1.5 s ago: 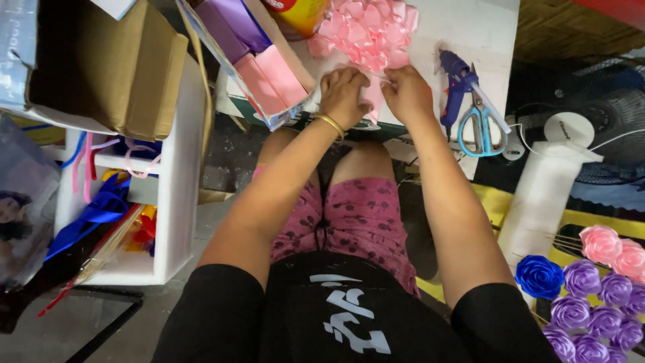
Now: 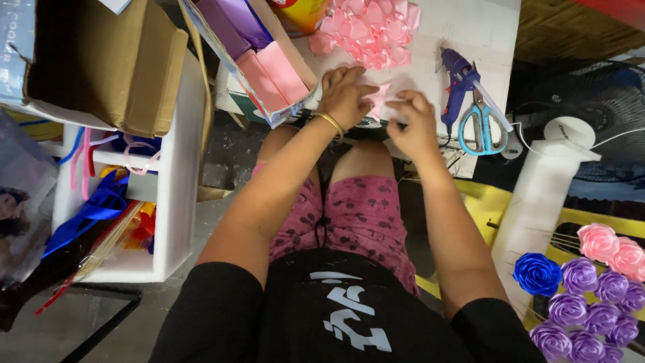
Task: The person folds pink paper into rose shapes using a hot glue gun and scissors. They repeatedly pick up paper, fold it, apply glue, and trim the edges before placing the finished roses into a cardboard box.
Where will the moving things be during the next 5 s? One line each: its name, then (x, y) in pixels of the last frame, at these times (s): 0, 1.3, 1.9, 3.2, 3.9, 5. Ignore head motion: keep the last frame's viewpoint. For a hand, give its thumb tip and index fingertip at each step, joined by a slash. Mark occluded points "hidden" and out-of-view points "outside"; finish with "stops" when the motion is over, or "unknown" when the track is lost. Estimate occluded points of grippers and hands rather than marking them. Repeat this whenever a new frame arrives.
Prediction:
folded pink ribbon petal: (378, 99) (379, 97) (379, 96) (374, 99) (386, 124) (414, 350)
left hand: (370, 105)/(378, 90) (374, 109)/(379, 94) (373, 110)/(378, 93) (373, 109)/(376, 92) (379, 124)/(377, 117) (419, 349)/(418, 347)
right hand: (391, 119)/(386, 103) (379, 114)/(377, 109) (391, 83)/(388, 82) (393, 109)/(379, 100) (399, 131)/(401, 121) (416, 336)/(419, 335)

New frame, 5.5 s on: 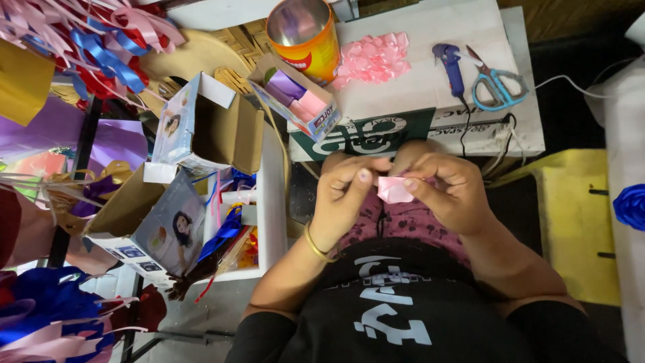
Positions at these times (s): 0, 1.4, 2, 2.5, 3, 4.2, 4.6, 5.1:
folded pink ribbon petal: (394, 189) (382, 171) (393, 193) (390, 204) (387, 203) (361, 196) (380, 156) hidden
blue-handled scissors: (491, 81) (489, 79) (466, 225) (430, 221) (425, 219) (494, 79) stops
left hand: (373, 171)/(385, 169) (372, 166)/(378, 167) (387, 182)/(389, 192) (387, 194)/(386, 203) (384, 192)/(383, 201) (356, 193)/(355, 186) (308, 184)/(311, 180) (209, 137)/(201, 135)
right hand: (403, 180)/(406, 184) (486, 90)/(509, 85) (474, 255)/(437, 187) (439, 262)/(407, 204) (436, 266)/(407, 205) (404, 170)/(404, 158) (383, 147)/(385, 149) (354, 70)/(362, 30)

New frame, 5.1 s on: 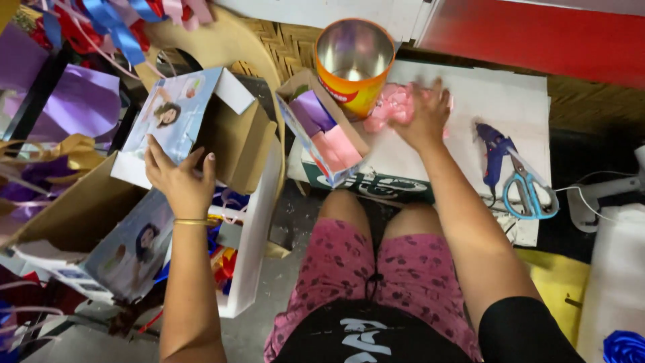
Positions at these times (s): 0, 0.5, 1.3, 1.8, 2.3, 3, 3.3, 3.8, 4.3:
open light-blue cardboard box: (200, 131) (183, 105) (337, 322) (362, 347) (359, 330) (333, 272) (334, 259) (341, 280) (356, 308)
bunch of pink ribbon petals: (411, 106) (418, 99) (500, 122) (349, 329) (324, 307) hidden hidden hidden hidden
bunch of pink ribbon petals: hidden hidden (400, 148) (400, 148) (400, 148) (401, 93) (397, 92) (436, 89) (406, 224)
left hand: (212, 155)/(202, 149) (121, 161)/(110, 125) (258, 307)/(268, 281) (289, 331)/(311, 293) (284, 332)/(300, 305) (278, 263)/(291, 238) (281, 250)/(293, 226) (291, 256)/(299, 232) (309, 278)/(316, 249)
right hand: (390, 124)/(413, 86) (409, 114)/(410, 101) (496, 106)/(500, 103) (353, 347)/(336, 307) (513, 154)/(515, 135) (382, 112)/(424, 77) (391, 105)/(404, 91) (432, 92)/(439, 85) (392, 221)/(394, 205)

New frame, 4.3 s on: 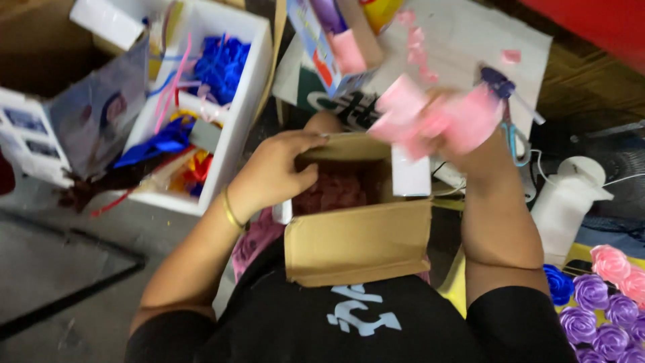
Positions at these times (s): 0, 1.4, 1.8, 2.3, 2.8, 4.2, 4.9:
open light-blue cardboard box: (355, 207) (352, 169) (349, 175) (351, 180) (353, 196) outside (210, 47)
small bunch of pink ribbon petals: (417, 48) (417, 48) (418, 47) (425, 72) (346, 166) hidden hidden
left hand: (319, 166)/(330, 139) (307, 151)/(330, 122) (308, 148)/(327, 124) (312, 148)/(329, 126) (315, 163)/(334, 142) (127, 11)/outside (355, 53)/(363, 45)
right hand: (413, 123)/(417, 108) (459, 21)/(465, 14) (398, 32)/(399, 21) (420, 74)/(425, 76) (355, 169)/(356, 159) (441, 198)/(438, 196) (391, 211)/(413, 191)

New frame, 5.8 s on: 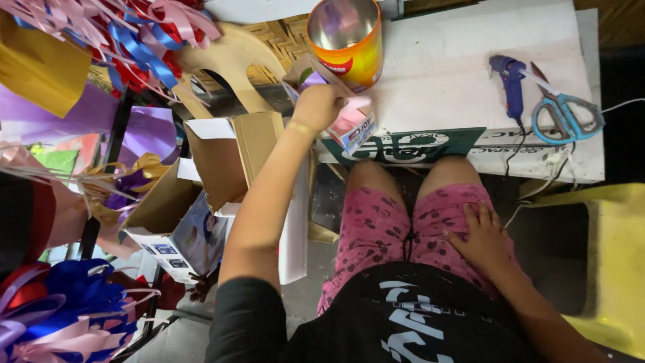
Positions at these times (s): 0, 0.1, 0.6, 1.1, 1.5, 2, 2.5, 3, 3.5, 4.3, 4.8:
pink ribbon strip: (354, 107) (361, 120) (408, 227) (409, 248) (414, 237) (417, 236) (414, 237) (412, 238) (403, 236) (410, 260) (403, 225)
left hand: (343, 107)/(340, 105) (353, 120)/(357, 115) (401, 234)/(400, 230) (401, 231)/(396, 244) (400, 229)/(404, 235) (401, 230)/(406, 237) (400, 231)/(406, 231) (400, 225)/(406, 222) (396, 225)/(402, 220) (397, 250)/(402, 243) (393, 234)/(393, 243)
right hand: (446, 234)/(465, 210) (445, 231)/(459, 209) (414, 225)/(415, 209) (414, 240)/(401, 237) (425, 275)/(420, 200) (409, 230)/(413, 231) (406, 229)/(415, 233) (409, 230)/(404, 223) (406, 234)/(407, 218) (407, 254)/(408, 248) (405, 246)/(408, 238)

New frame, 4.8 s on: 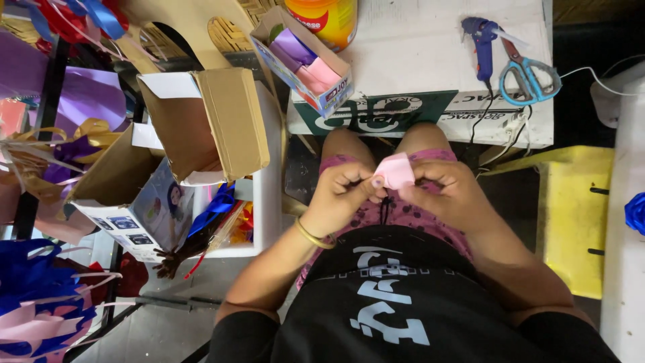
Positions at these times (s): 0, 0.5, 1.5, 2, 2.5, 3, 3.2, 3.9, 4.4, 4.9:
pink ribbon strip: (394, 172) (390, 185) (372, 176) (375, 181) (369, 182) (366, 182) (366, 181) (359, 180) (366, 183) (368, 170)
dark blue hot glue gun: (482, 42) (482, 42) (483, 41) (457, 188) (445, 206) (420, 204) (423, 203) (437, 200) (490, 87) (475, 41)
left hand: (384, 182)/(384, 192) (386, 192)/(389, 174) (366, 178)/(367, 173) (366, 184)/(369, 183) (360, 186)/(362, 189) (356, 186)/(360, 188) (354, 185)/(359, 186) (344, 184)/(354, 184) (356, 185)/(351, 184) (364, 170)/(352, 153)
right hand: (396, 193)/(398, 185) (395, 198)/(407, 204) (467, 51)/(479, 54) (459, 196)/(465, 176) (449, 208)/(466, 193) (431, 207)/(450, 196) (431, 207)/(454, 196) (439, 207)/(464, 200) (485, 102)/(488, 97) (464, 46)/(482, 42)

